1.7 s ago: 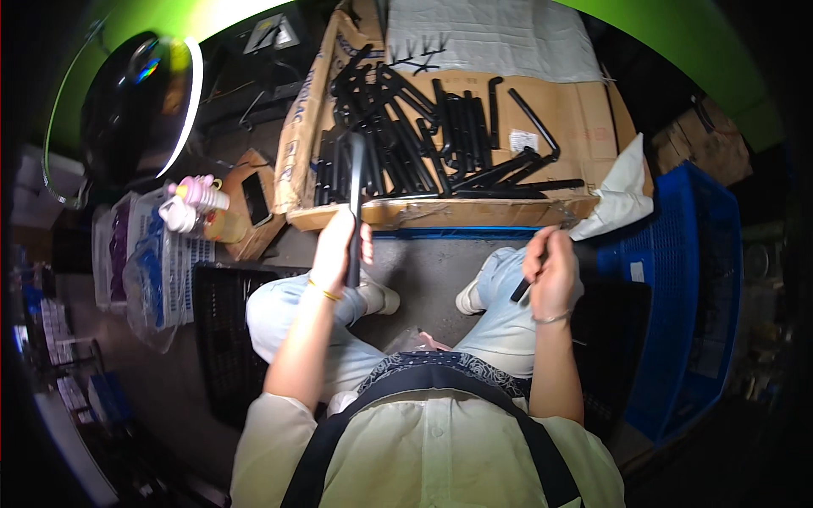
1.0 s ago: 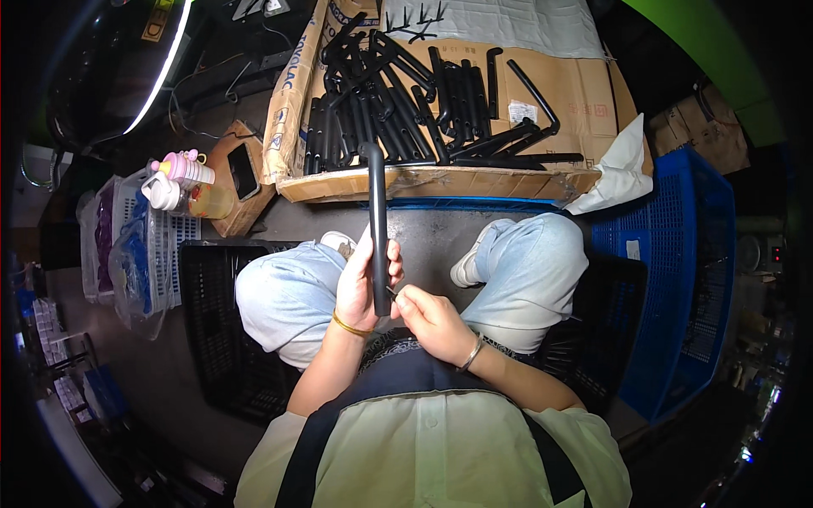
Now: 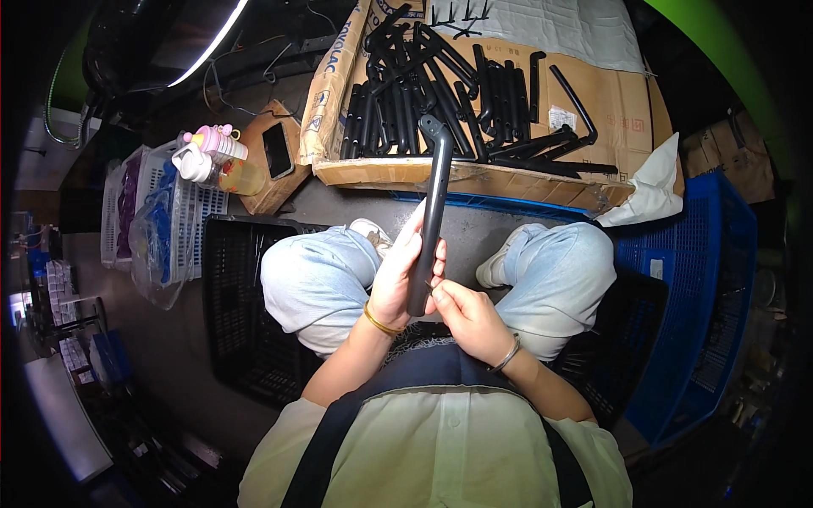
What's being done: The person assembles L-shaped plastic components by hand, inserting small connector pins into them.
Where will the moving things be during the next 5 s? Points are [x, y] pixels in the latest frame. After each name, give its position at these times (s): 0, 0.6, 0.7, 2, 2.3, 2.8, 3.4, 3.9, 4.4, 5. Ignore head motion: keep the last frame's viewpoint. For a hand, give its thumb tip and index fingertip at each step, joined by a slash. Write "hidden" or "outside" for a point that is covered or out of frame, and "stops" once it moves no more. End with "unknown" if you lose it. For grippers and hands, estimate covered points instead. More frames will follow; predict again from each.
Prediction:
black L-shaped plastic tube: [433, 216] [434, 218] [432, 217] [434, 215] [438, 219] [436, 222] [444, 297] [406, 324] [409, 327] [389, 315]
black utility knife: hidden hidden hidden [430, 302] [430, 306] [427, 306] [529, 222] [451, 271] hidden hidden
left hand: [417, 235]/[429, 205] [421, 237]/[422, 205] [420, 236]/[420, 204] [417, 234]/[429, 211] [423, 237]/[434, 213] [419, 236]/[435, 220] [430, 302]/[456, 291] [433, 268]/[445, 264] [440, 276]/[445, 272] [423, 267]/[431, 263]
right hand: [437, 288]/[432, 302] [433, 291]/[429, 310] [433, 291]/[430, 309] [435, 303]/[436, 320] [433, 305]/[435, 323] [431, 305]/[436, 321] [507, 221]/[504, 226] [458, 273]/[453, 283] [454, 280]/[452, 293] [509, 235]/[502, 256]

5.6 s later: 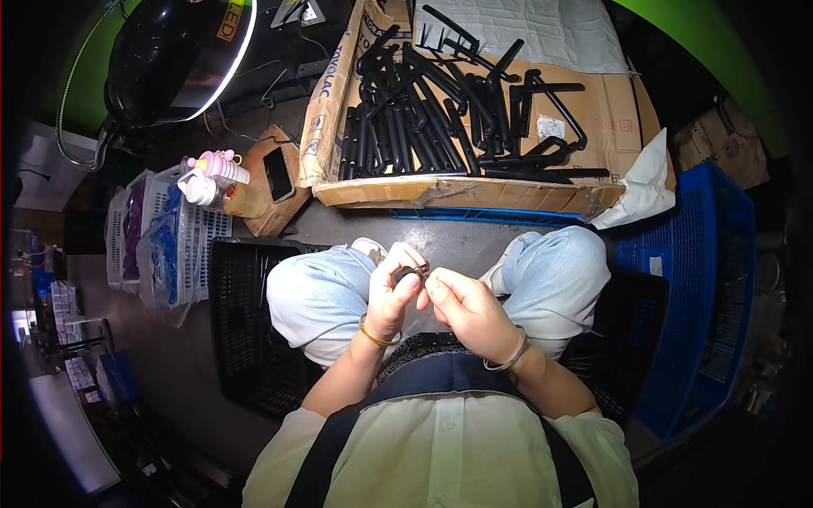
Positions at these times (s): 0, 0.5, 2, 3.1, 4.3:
black L-shaped plastic tube: [406, 277] [404, 266] [399, 282] [407, 297] hidden
black utility knife: hidden [470, 268] [455, 280] [459, 338] [591, 349]
left hand: [415, 278]/[416, 280] [397, 285]/[401, 287] [437, 306]/[411, 284] [346, 227]/[376, 249] [489, 343]/[497, 333]
right hand: [430, 282]/[427, 304] [464, 265]/[460, 283] [432, 285]/[435, 283] [434, 347]/[437, 324] [609, 319]/[599, 321]

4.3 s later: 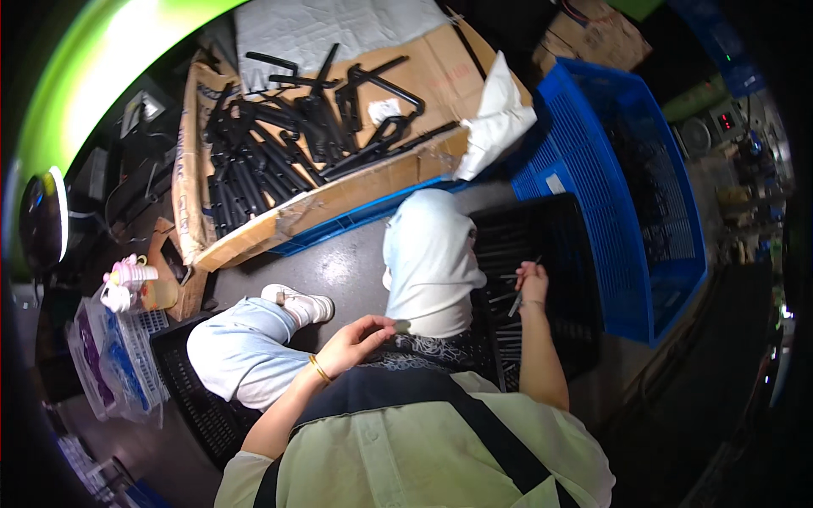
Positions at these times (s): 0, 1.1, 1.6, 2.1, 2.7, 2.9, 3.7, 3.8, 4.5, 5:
black utility knife: [521, 295] [355, 313] [347, 332] [304, 341] [325, 378] [320, 374] [310, 368] [303, 365] [271, 354] [285, 353]
left hand: [383, 334]/[391, 323] [368, 339]/[360, 329] [351, 362]/[340, 346] [324, 359]/[322, 358] [332, 395]/[320, 389] [330, 392]/[320, 388] [322, 384]/[320, 383] [316, 381]/[314, 380] [289, 370]/[290, 370] [304, 371]/[305, 373]
right hand: [525, 258]/[516, 265] [374, 338]/[382, 333] [383, 346]/[390, 340] [346, 357]/[343, 342] [338, 343]/[337, 348] [336, 340]/[338, 339] [351, 392]/[344, 384] [348, 392]/[342, 384] [329, 408]/[326, 403] [316, 382]/[305, 371]

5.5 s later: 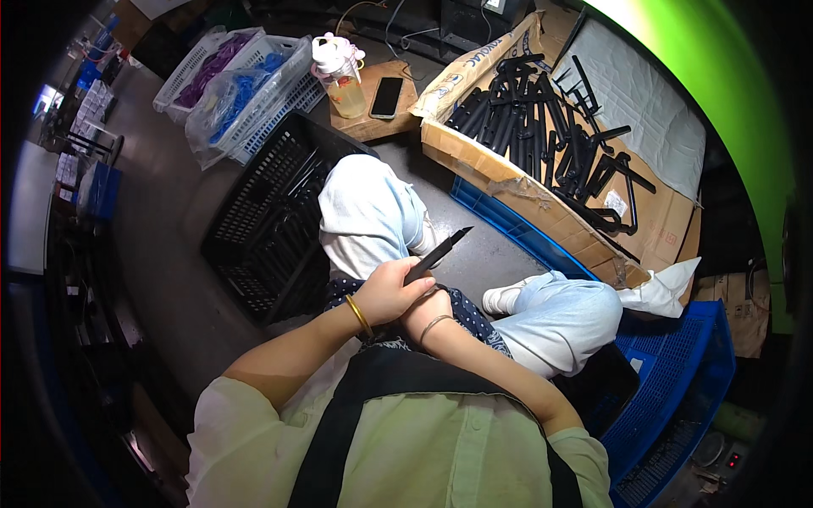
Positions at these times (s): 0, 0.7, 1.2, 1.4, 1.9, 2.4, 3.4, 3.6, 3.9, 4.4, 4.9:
black utility knife: [433, 257] [442, 265] [424, 246] [421, 244] [413, 263] [414, 256] [514, 364] [517, 357] [516, 358] [545, 359] [554, 389]
left hand: [432, 283]/[426, 282] [435, 289]/[431, 286] [421, 271]/[415, 273] [419, 267]/[412, 271] [403, 289]/[395, 290] [404, 289]/[400, 275] [493, 375]/[491, 364] [494, 372]/[489, 362] [497, 372]/[489, 363] [527, 371]/[519, 367] [534, 399]/[532, 392]
right hand: [401, 305]/[399, 291] [395, 306]/[394, 292] [414, 325]/[407, 314] [474, 330]/[465, 324] [492, 397]/[497, 373] [498, 366]/[500, 353] [499, 383]/[504, 384] [491, 384]/[501, 383] [493, 383]/[501, 384] [490, 396]/[497, 392] [491, 377]/[513, 366]

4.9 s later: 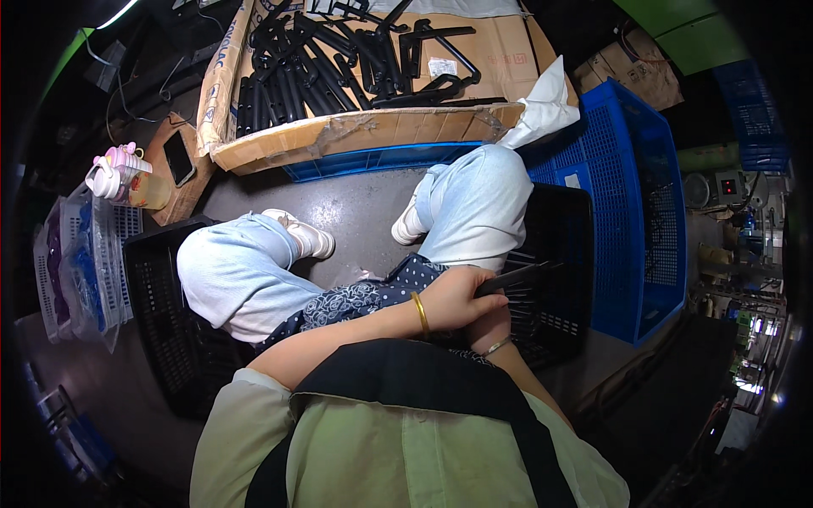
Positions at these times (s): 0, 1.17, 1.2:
black utility knife: [512, 278] [460, 271] [459, 269]
left hand: [502, 301]/[495, 295] [447, 287]/[439, 279] [445, 286]/[437, 279]
right hand: [453, 304]/[462, 279] [474, 320]/[482, 317] [477, 320]/[484, 316]

